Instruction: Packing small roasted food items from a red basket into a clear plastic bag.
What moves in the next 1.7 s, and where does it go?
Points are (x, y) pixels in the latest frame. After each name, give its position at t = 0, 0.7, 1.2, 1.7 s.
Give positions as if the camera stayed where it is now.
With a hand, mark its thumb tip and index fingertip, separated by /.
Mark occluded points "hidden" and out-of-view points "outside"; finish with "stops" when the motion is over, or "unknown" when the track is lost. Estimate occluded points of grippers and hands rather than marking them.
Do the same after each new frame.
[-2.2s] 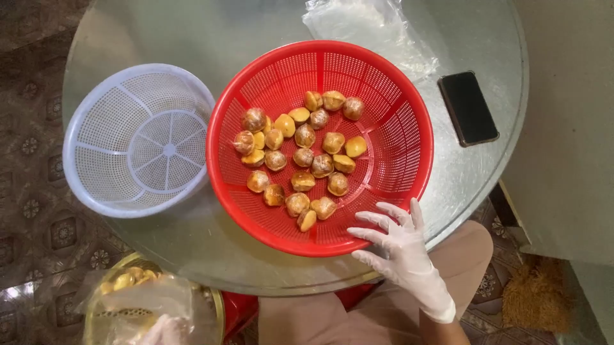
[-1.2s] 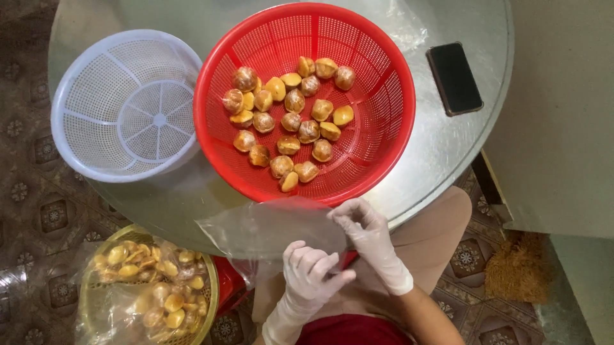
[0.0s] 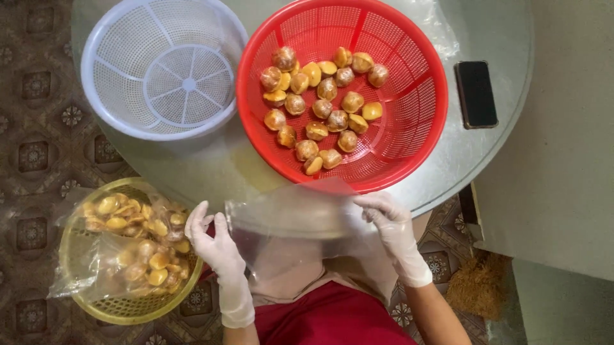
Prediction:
clear plastic bag: (293, 225) (271, 224) (328, 239) (374, 260)
left hand: (221, 214)/(204, 203) (308, 233)/(322, 225) (362, 264)/(350, 248) (321, 222)/(317, 221)
right hand: (362, 207)/(355, 198) (338, 221)/(329, 211) (346, 244)/(332, 229) (345, 218)/(316, 207)

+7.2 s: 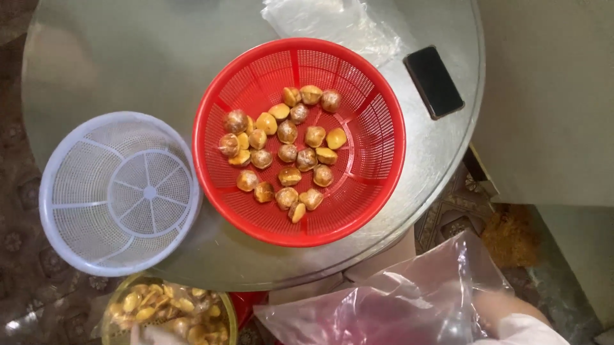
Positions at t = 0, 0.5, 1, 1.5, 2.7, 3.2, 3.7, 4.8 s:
clear plastic bag: hidden (402, 297) (365, 270) (351, 272) (326, 270) (295, 283) (288, 284) (332, 276)
left hand: (153, 318)/(135, 318) (256, 239)/(246, 223) (247, 251)/(249, 239) (312, 322)/(302, 270) (261, 292)/(264, 277) (251, 289)/(257, 279) (244, 280)/(249, 270) unknown

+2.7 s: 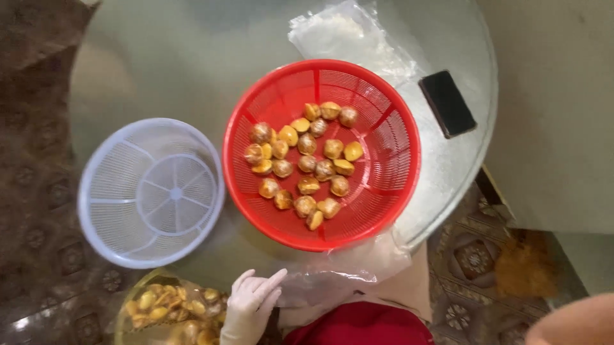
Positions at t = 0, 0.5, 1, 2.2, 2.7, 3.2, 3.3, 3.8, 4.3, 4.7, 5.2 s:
clear plastic bag: (341, 270) (310, 279) (302, 281) (348, 271) (343, 274) (340, 274) (339, 274) (346, 277) (345, 270) (340, 271) (339, 268)
left hand: (276, 287)/(280, 271) (267, 280)/(274, 271) (260, 272)/(266, 264) unknown

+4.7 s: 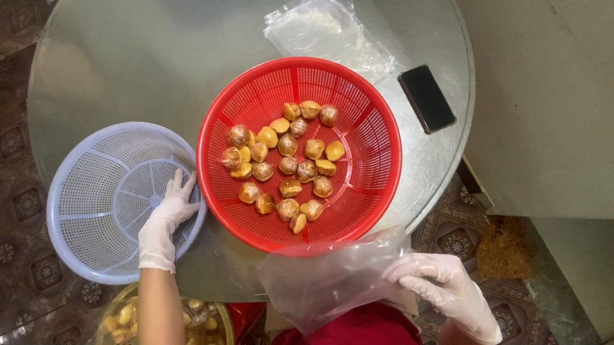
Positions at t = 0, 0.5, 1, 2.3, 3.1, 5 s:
clear plastic bag: (331, 278) (330, 274) (333, 270) (332, 268) (439, 273) (520, 234)
left hand: (197, 208)/(196, 172) (166, 214)/(149, 190) (245, 306)/(232, 302) (227, 263)/(221, 244) (517, 237)/(466, 259) (481, 200)/(537, 178)
right hand: (400, 282)/(390, 284) (402, 280)/(392, 279) (395, 283)/(387, 280) (390, 268)/(376, 272) (476, 263)/(440, 253) unknown

